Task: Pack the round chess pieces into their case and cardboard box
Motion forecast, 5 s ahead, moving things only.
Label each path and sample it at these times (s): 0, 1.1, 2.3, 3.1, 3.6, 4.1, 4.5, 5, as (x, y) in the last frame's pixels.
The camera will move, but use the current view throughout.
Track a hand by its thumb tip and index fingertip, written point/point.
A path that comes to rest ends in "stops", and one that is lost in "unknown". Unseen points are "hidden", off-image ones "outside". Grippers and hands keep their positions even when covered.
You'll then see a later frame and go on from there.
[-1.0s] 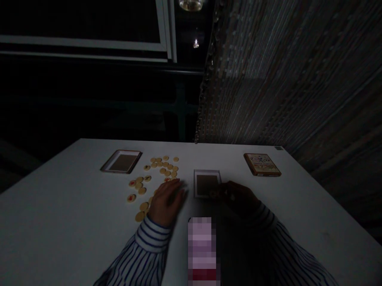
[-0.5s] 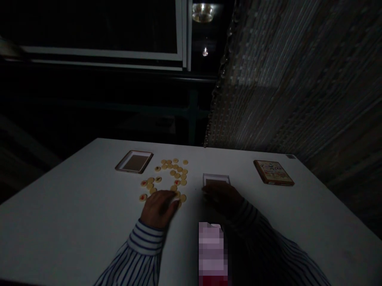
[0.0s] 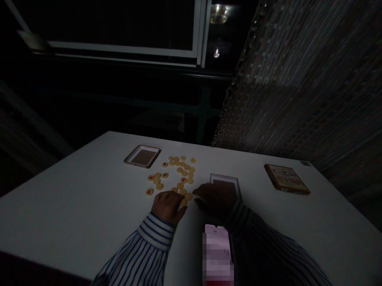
round wooden chess piece: (184, 203) (183, 196) (185, 201) (189, 197) (205, 192) (217, 183) (219, 188) (220, 191)
left hand: (184, 207)/(183, 199) (181, 201)/(184, 196) (185, 207)/(184, 196) (191, 204)/(189, 194) (207, 199)/(205, 188) (219, 188)/(217, 179) (221, 190)/(220, 183) (221, 194)/(220, 188)
right hand: (197, 201)/(195, 195) (190, 201)/(186, 197) (191, 200)/(187, 200) (214, 189)/(208, 185) (225, 193)/(219, 189) (232, 190)/(226, 186) (233, 189)/(228, 187) (228, 193)/(223, 189)

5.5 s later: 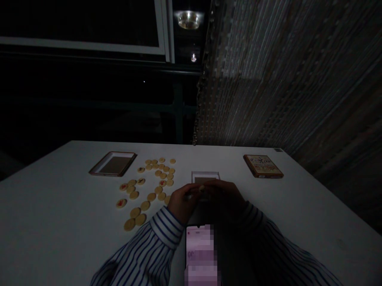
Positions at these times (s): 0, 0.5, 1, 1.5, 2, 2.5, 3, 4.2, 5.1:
left hand: (201, 193)/(203, 187) (201, 191)/(201, 186) (200, 189)/(201, 185) (199, 188)/(200, 185) (192, 187)/(194, 184) (190, 191)/(193, 185) (190, 193)/(194, 187) stops
right hand: (206, 189)/(203, 187) (206, 188)/(204, 186) (206, 190)/(199, 183) (202, 193)/(196, 188) (205, 190)/(202, 184) (207, 193)/(206, 192) (206, 195)/(205, 194) stops

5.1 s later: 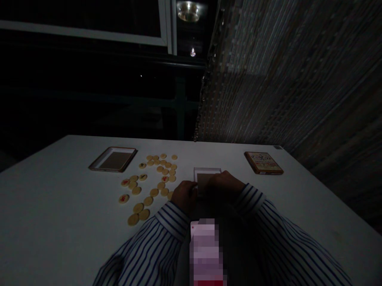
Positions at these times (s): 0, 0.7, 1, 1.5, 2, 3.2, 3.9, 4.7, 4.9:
left hand: (193, 190)/(197, 184) (194, 189)/(197, 183) (194, 189)/(197, 183) (195, 189)/(198, 184) (178, 175)/(178, 170) (157, 187)/(161, 183) (159, 189)/(164, 184) (163, 189)/(166, 184) (164, 189)/(167, 185)
right hand: (209, 193)/(208, 192) (226, 179)/(222, 174) (226, 183)/(222, 178) (226, 184)/(221, 178) (230, 178)/(226, 173) (175, 201)/(173, 192) (171, 196)/(170, 191) (170, 187)/(169, 187) (169, 187)/(168, 188)

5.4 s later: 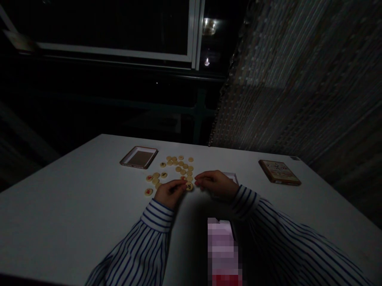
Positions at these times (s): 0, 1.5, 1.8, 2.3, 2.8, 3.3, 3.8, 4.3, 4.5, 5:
round wooden chess piece: (189, 187) (214, 176) (214, 178) stops
left hand: (187, 186)/(187, 183) (213, 176)/(213, 173) (214, 177)/(214, 175) (214, 178)/(213, 178) (213, 180)/(212, 179) (216, 181)/(214, 180) (211, 178)/(211, 176) (213, 179)/(212, 178) stops
right hand: (198, 181)/(194, 181) (219, 176)/(216, 174) (217, 178)/(215, 177) stops

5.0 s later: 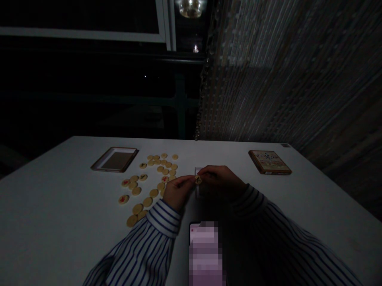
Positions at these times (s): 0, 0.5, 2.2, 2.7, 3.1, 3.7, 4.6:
round wooden chess piece: (198, 180) (198, 179) hidden hidden hidden hidden (199, 195)
left hand: (197, 179)/(197, 177) (195, 179)/(195, 178) (192, 188)/(195, 184) (192, 188)/(195, 184) (193, 187)/(195, 184) (191, 184)/(193, 181) (140, 177)/(140, 174)
right hand: (201, 178)/(198, 176) (198, 184)/(195, 176) (203, 190)/(202, 188) (202, 192)/(201, 190) (202, 191)/(201, 189) (206, 181)/(204, 180) (201, 180)/(198, 175)

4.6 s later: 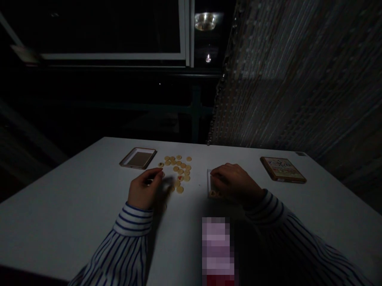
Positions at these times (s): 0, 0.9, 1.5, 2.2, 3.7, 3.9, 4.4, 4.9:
left hand: (163, 173)/(162, 171) (169, 187)/(172, 184) (169, 188)/(173, 185) (172, 188)/(175, 183) (168, 185)/(169, 182) (167, 185)/(168, 182) (161, 183)/(163, 180) (162, 211)/(162, 200)
right hand: (215, 179)/(212, 175) (181, 194)/(181, 188) (180, 192)/(180, 189) (175, 187)/(178, 187) (183, 191)/(187, 189) (183, 191)/(186, 187) (182, 193)/(183, 189) (178, 199)/(177, 193)

